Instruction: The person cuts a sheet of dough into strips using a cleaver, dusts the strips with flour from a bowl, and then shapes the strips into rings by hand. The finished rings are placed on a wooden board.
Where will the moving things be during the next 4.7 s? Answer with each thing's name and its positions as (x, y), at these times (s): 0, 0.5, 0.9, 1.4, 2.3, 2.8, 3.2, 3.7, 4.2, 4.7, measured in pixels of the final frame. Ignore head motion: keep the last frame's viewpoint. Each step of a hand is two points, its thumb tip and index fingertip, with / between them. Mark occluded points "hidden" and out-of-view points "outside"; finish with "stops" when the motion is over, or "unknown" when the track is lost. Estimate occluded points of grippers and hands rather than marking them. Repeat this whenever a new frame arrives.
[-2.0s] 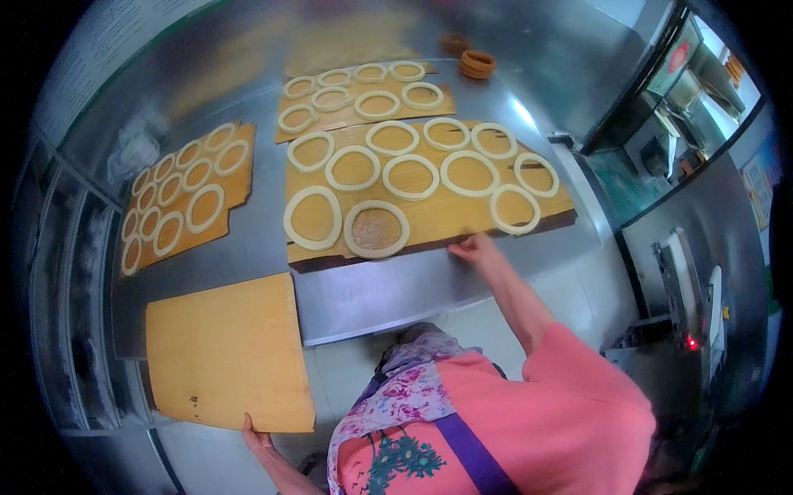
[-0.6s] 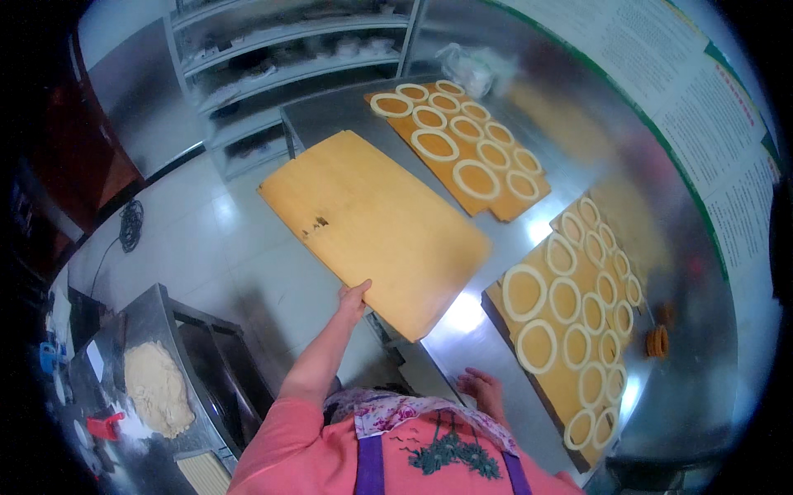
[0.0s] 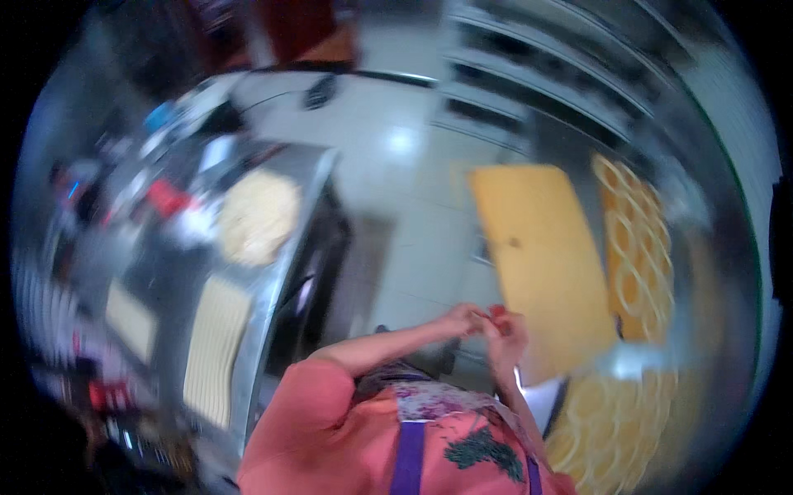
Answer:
dough strip: (238, 359) (238, 359) (238, 359) (238, 359) (242, 364) (244, 368) (246, 375) (247, 377) (243, 372) (346, 283)
left hand: (484, 323)/(483, 318) (373, 294)/(372, 286) (274, 227)/(292, 217) (269, 286)/(267, 286) (286, 344)/(265, 328) (267, 373)/(244, 365) (263, 393)/(240, 390) (268, 414)/(250, 408) (243, 421)/(233, 418) (266, 304)/(264, 294)
right hand: (485, 325)/(496, 325) (358, 260)/(352, 232) (290, 217)/(290, 225) (255, 238)/(249, 236) (290, 328)/(267, 316) (290, 327)/(266, 320) (283, 322)/(262, 318) (279, 318)/(262, 318) (278, 315)/(272, 313) (425, 283)/(422, 277)

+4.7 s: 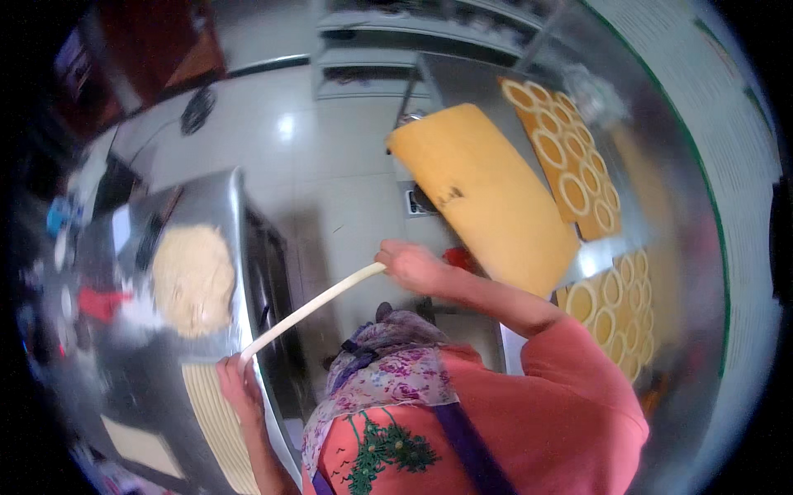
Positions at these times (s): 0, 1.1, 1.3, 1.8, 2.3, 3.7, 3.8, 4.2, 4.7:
dough strip: (312, 306) (511, 220) (515, 222) (522, 224) (515, 192) (498, 116) (498, 115) (488, 121) (486, 124)
left hand: (246, 363)/(239, 355) (530, 264)/(543, 257) (525, 265)/(536, 262) (529, 268)/(536, 264) (479, 174)/(481, 169) (473, 120)/(476, 114) (473, 118)/(476, 113) (455, 135)/(467, 134) (459, 138)/(470, 136)
right hand: (388, 269)/(383, 265) (535, 280)/(542, 276) (539, 283)/(544, 278) (542, 287)/(547, 284) (534, 244)/(537, 238) (487, 170)/(483, 163) (484, 166)/(483, 160) (473, 155)/(477, 149) (469, 153)/(475, 147)

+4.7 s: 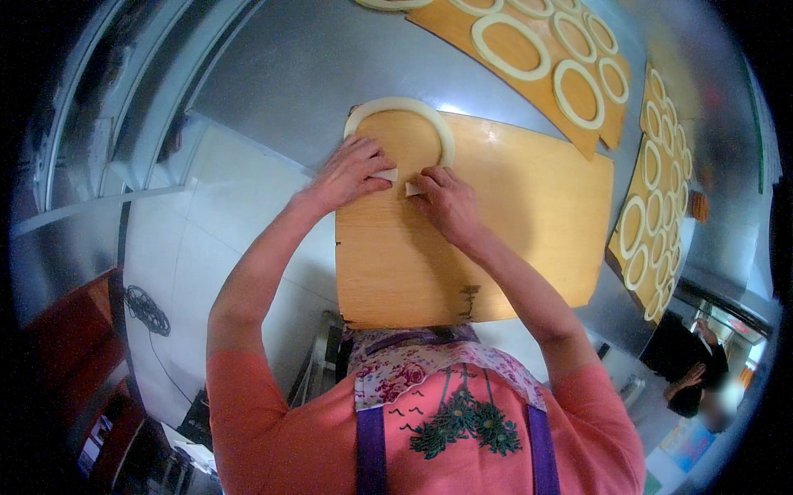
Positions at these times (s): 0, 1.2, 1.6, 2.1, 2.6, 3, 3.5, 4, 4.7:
dough strip: (399, 139) (399, 152) (398, 154) (400, 153) stops
left hand: (384, 191)/(392, 166) (408, 214)/(409, 202) (408, 213)/(410, 203) (410, 217)/(410, 205) (413, 216)/(413, 203) (380, 216)/(393, 193) (381, 179)/(386, 171) (395, 196)/(399, 185) (404, 204)/(402, 190)
right hand: (418, 200)/(416, 181) (433, 201)/(421, 189) (438, 196)/(427, 186) (428, 207)/(415, 197) (440, 141)/(443, 112) (420, 210)/(409, 194) (389, 193)/(395, 161) (407, 206)/(405, 167) (421, 200)/(418, 184)

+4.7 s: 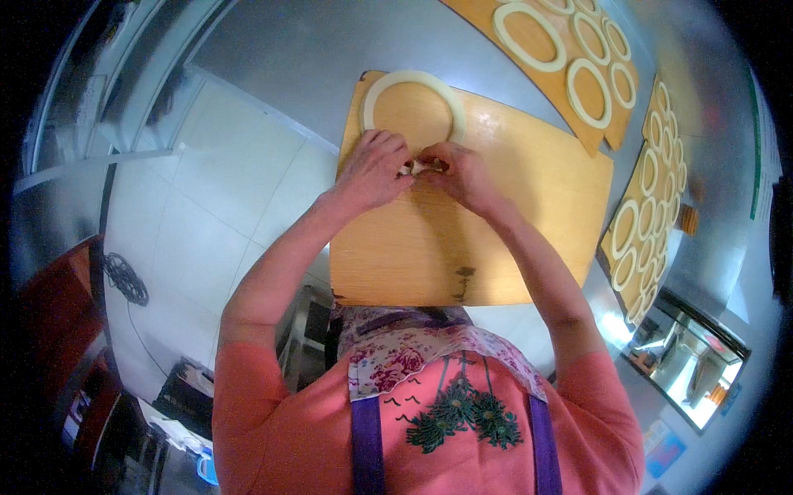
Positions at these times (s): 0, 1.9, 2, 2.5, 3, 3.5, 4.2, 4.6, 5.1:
left hand: (406, 178)/(405, 162) (391, 176)/(398, 153) (390, 176)/(397, 153) (389, 167)/(405, 144) (385, 182)/(391, 164) (391, 165)/(393, 153) (396, 171)/(398, 158) (401, 170)/(398, 161) (394, 177)/(400, 151)
right hand: (425, 175)/(423, 159) (411, 176)/(408, 157) (409, 177)/(407, 157) (399, 176)/(400, 161) (424, 189)/(418, 172) (418, 170)/(415, 151) (417, 176)/(415, 159) (415, 174)/(413, 162) (411, 180)/(414, 162)

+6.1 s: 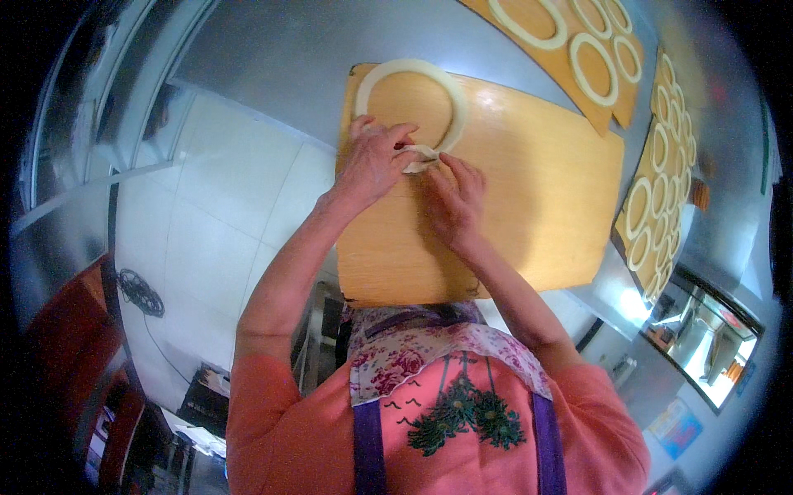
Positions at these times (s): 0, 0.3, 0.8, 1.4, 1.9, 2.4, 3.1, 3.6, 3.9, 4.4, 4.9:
dough strip: (410, 114) (409, 114) (410, 115) (409, 113) (409, 113) (409, 117) (418, 67) (397, 137) (394, 134) stops
left hand: (409, 152)/(414, 129) (410, 159)/(410, 139) (410, 152)/(411, 140) (420, 160)/(424, 132) (425, 168)/(430, 146) (402, 172)/(392, 129) (344, 117)/(338, 97) (393, 99)/(393, 76) (386, 88)/(384, 64) (377, 89)/(374, 60) (383, 89)/(380, 68)
right hand: (427, 189)/(428, 171) (450, 197)/(449, 173) (447, 202)/(447, 177) (447, 204)/(447, 181) (457, 178)/(458, 153) (454, 109)/(470, 97) (474, 101)/(483, 80) (426, 105)/(431, 83) (406, 89)/(406, 71) (433, 108)/(435, 83) (400, 88)/(397, 67)

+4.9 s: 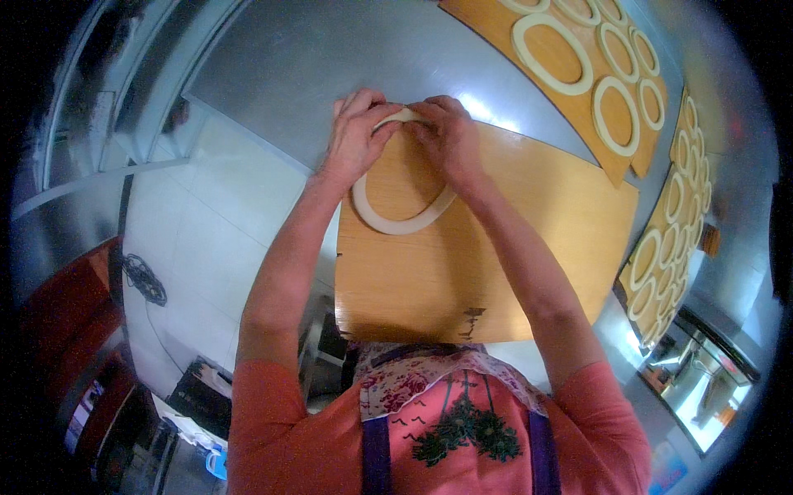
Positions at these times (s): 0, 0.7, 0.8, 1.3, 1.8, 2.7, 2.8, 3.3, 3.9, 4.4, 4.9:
dough strip: (405, 171) (407, 171) (406, 170) (406, 168) (406, 172) (406, 169) (407, 167) (410, 166) (407, 166) (402, 167) (392, 148)
left hand: (397, 128)/(397, 106) (401, 126)/(406, 105) (400, 124)/(401, 96) (385, 125)/(380, 101) (384, 124)/(382, 109) (398, 124)/(404, 97) (390, 129)/(392, 93) (374, 138)/(368, 102) (385, 202)/(387, 193) (392, 240)/(391, 231) (396, 363)/(389, 355)
right hand: (415, 129)/(414, 107) (454, 149)/(457, 129) (446, 143)/(450, 121) (413, 128)/(412, 107) (407, 127)/(399, 111) (436, 135)/(439, 113) (438, 138)/(442, 115) (441, 137)/(446, 111) (436, 206)/(437, 191) (407, 172)/(391, 152) (368, 119)/(334, 122)

